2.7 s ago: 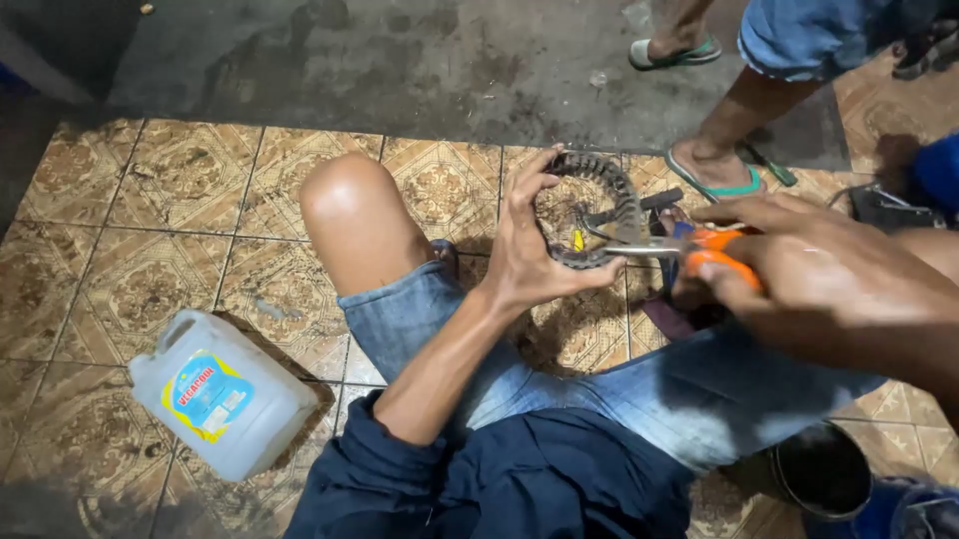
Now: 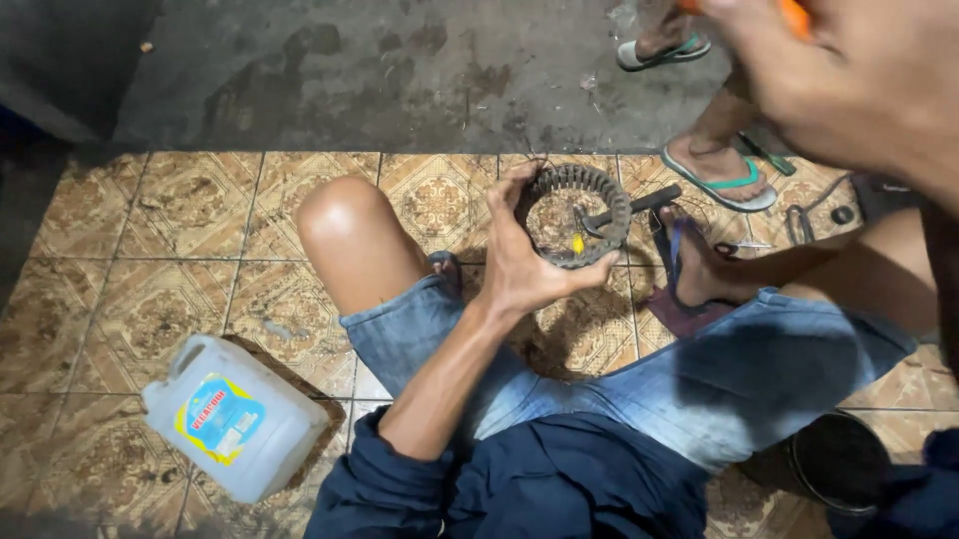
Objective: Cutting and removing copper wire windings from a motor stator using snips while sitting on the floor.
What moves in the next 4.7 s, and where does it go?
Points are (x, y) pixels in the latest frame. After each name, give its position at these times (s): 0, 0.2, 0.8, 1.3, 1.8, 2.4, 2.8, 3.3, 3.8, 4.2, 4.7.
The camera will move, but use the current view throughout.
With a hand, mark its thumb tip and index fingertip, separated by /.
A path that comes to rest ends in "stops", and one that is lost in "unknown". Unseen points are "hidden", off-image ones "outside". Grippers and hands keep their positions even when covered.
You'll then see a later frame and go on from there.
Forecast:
ring-shaped metal motor stator: (574, 216) (562, 214) (568, 216) (571, 223) (583, 222) (593, 231) (598, 244) (527, 209) (557, 230) (579, 238) (543, 197)
orange-handled long-nose pliers: (757, 9) (763, 137) (663, 216) (664, 211) (651, 229) (808, 43) (674, 20) (792, 163) (692, 198) (677, 210) (670, 230)
left hand: (608, 257)/(525, 167) (602, 254)/(516, 162) (604, 256)/(522, 170) (601, 270)/(529, 186) (619, 271)/(537, 198) (617, 279)/(547, 189) (608, 298)/(540, 194) (460, 219)/(521, 167) (487, 243)/(532, 162) (508, 235)/(566, 184) (504, 213)/(520, 149)
right hand: outside/(726, 19) (787, 163)/(764, 155) (676, 239)/(683, 211) (682, 227)/(690, 217) (665, 245)/(657, 222) (841, 56)/(790, 68) outside/(661, 4) (855, 194)/(833, 189) (639, 259)/(679, 257) (616, 242)/(648, 224) (671, 237)/(650, 271)

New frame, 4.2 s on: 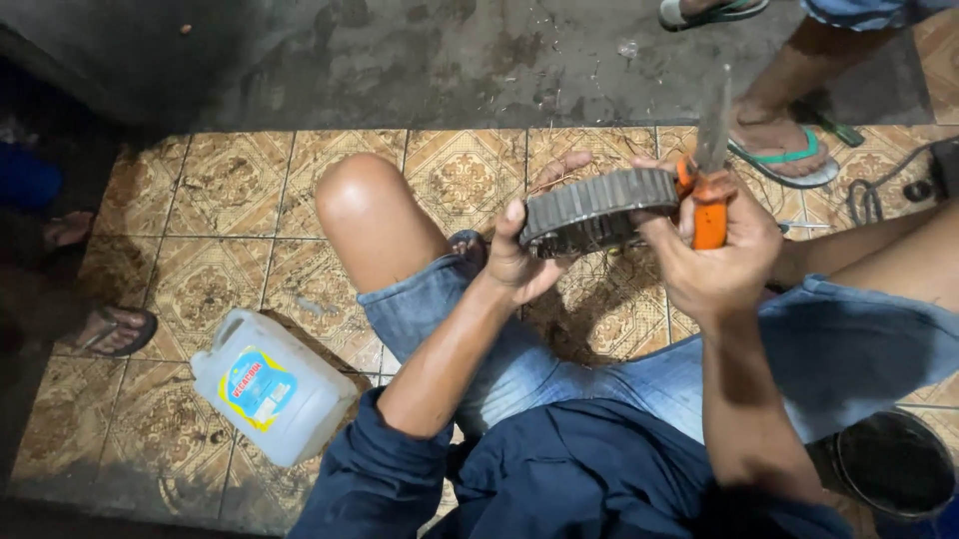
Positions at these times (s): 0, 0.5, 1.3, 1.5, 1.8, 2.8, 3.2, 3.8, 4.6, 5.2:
ring-shaped metal motor stator: (599, 211) (561, 167) (565, 172) (560, 168) (541, 158) (545, 149) (543, 151) (558, 170) (608, 250) (620, 251)
orange-handled long-nose pliers: (709, 180) (699, 203) (615, 239) (602, 249) (641, 255) (647, 254) (665, 243) (684, 226) (673, 115) (656, 128)
left hand: (523, 209)/(588, 154) (518, 185)/(539, 117) (544, 208)/(533, 119) (536, 200)/(528, 121) (499, 184)/(513, 118) (506, 163)/(530, 131) (500, 162)/(521, 149) (518, 180)/(547, 136) (607, 284)/(609, 167) (617, 307)/(600, 165)
right hand: (640, 216)/(675, 196) (699, 210)/(675, 248) (601, 265)/(612, 242) (603, 269)/(602, 258) (636, 272)/(644, 270) (673, 253)/(651, 256) (680, 251)/(678, 286) (703, 233)/(680, 234) (643, 167)/(693, 167) (643, 172)/(658, 176)

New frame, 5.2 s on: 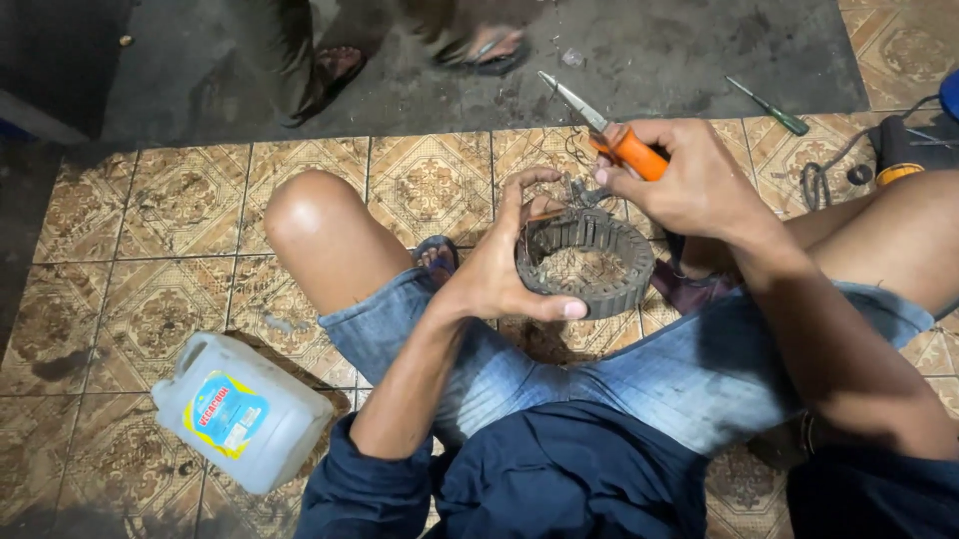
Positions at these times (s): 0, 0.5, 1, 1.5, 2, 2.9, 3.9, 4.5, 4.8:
ring-shaped metal motor stator: (584, 262) (586, 263) (591, 275) (597, 274) (597, 271) (554, 214) (524, 185) (515, 171) (524, 171)
orange-handled long-nose pliers: (613, 138) (612, 141) (638, 138) (663, 128) (646, 168) (778, 161) (582, 284) stops
left hand: (583, 321)/(560, 177) (584, 328)/(585, 209) (583, 341)/(599, 216) (580, 332)/(597, 220) (586, 328)/(592, 219) (513, 230)/(533, 178) (502, 206)/(488, 149) (479, 176)/(496, 154) (494, 200)/(486, 149)
right hand: (603, 181)/(618, 185) (605, 171)/(627, 184) (602, 188)/(620, 187) (647, 187)/(640, 170) (642, 213)/(639, 201) (837, 152)/(766, 147) (598, 286)/(566, 278) (599, 281)/(576, 284) (608, 279)/(596, 309)

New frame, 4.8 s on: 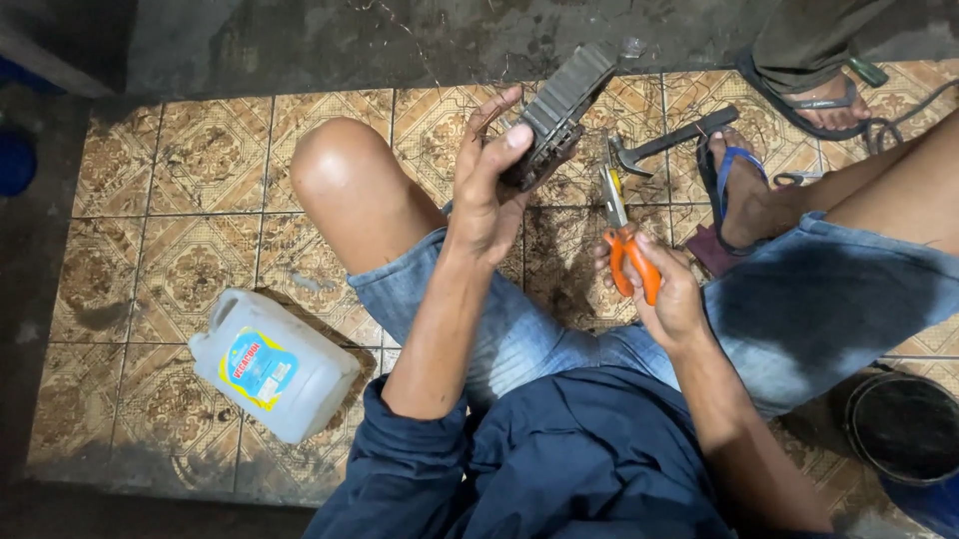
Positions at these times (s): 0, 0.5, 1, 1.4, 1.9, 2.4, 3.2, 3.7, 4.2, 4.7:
ring-shaped metal motor stator: (557, 115) (565, 127) (586, 152) (592, 155) (594, 156) (594, 156) (608, 170) (607, 163) (605, 155) (596, 145)
orange-handled long-nose pliers: (623, 240) (625, 243) (621, 245) (617, 244) (625, 244) (627, 247) (629, 253) (640, 247) (647, 251) (637, 254)
left hand: (524, 147)/(516, 93) (534, 144)/(520, 87) (563, 167)/(545, 101) (574, 167)/(551, 109) (573, 159)/(558, 113) (570, 161)/(558, 109) (614, 197)/(579, 112) (586, 161)/(572, 113) (569, 144)/(576, 128) (539, 121)/(586, 117)
right hand: (645, 237)/(630, 269) (641, 245)/(619, 253) (628, 251)/(628, 292) (623, 251)/(622, 291) (624, 247)/(624, 299) (625, 248)/(627, 306) (635, 237)/(632, 287) (628, 253)/(632, 289) (635, 261)/(630, 281) (646, 273)/(648, 315)

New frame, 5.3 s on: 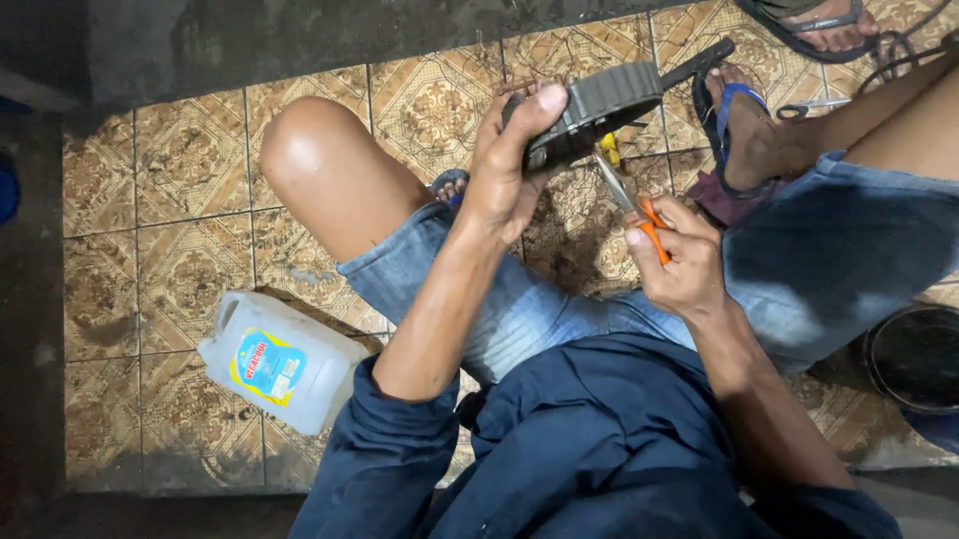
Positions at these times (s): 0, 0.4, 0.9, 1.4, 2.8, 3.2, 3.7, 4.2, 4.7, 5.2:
ring-shaped metal motor stator: (587, 114) (603, 110) (605, 124) (613, 129) (605, 125) (607, 134) (597, 118) (571, 91) (572, 102) (582, 101)
orange-handled long-nose pliers: (637, 216) (626, 206) (631, 213) (631, 200) (627, 210) (628, 189) (606, 185) (606, 204) (620, 200) (627, 208)
left hand: (554, 105)/(547, 103) (556, 98)/(591, 100) (565, 134)/(566, 92) (579, 119)/(588, 107) (562, 127)/(578, 78) (574, 144)/(570, 78) (556, 109)/(573, 87) (519, 84)/(554, 57) (516, 89)/(547, 79) (518, 81)/(564, 67)
right hand: (631, 235)/(624, 231) (628, 230)/(611, 248) (660, 211)/(609, 219) (621, 216)/(617, 212) (656, 209)/(669, 260) (657, 185)/(611, 188) (608, 216)/(610, 250) (620, 218)/(592, 197) (616, 221)/(627, 267) (639, 229)/(619, 219)

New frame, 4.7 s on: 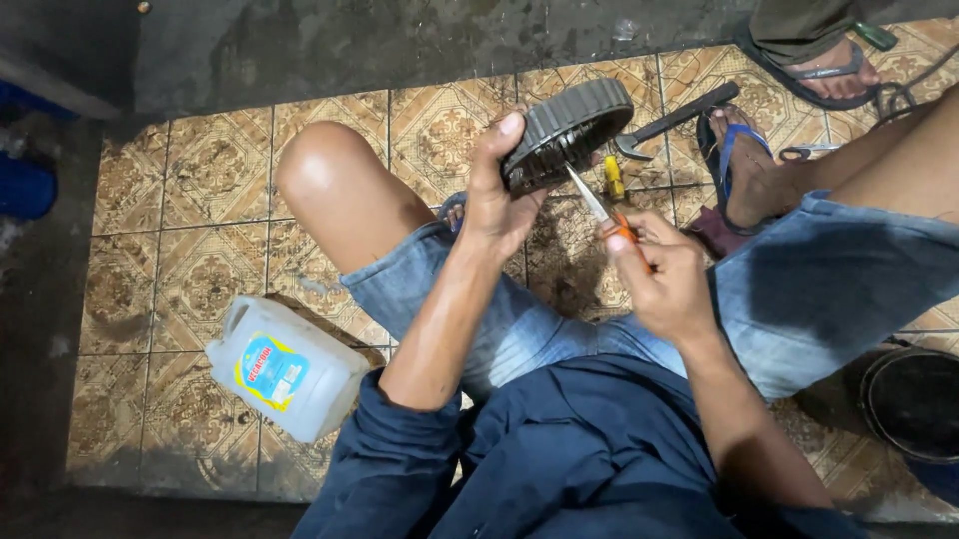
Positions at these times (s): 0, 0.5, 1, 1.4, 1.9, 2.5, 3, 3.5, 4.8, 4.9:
ring-shaped metal motor stator: (566, 135) (575, 134) (574, 135) (595, 147) (614, 163) (588, 146) stops
orange-handled long-nose pliers: (613, 226) (620, 234) (620, 240) (621, 228) (638, 197) (621, 207) (622, 213) (611, 210) (595, 207) (603, 212)
left hand: (513, 122)/(545, 113) (515, 116)/(560, 103) (501, 110)/(561, 101) (541, 130)/(580, 121) (578, 143)/(591, 127) (550, 138)/(556, 137) (538, 131)/(564, 126) (546, 136)/(556, 127) (536, 151)/(541, 122) (536, 156)/(544, 128)
right hand: (609, 246)/(620, 290) (632, 254)/(613, 244) (647, 244)/(626, 271) (637, 228)/(618, 267) (667, 189)/(680, 244) (610, 226)/(618, 250) (642, 198)/(623, 229) (603, 235)/(624, 262) (609, 208)/(578, 220) (632, 211)/(619, 229)

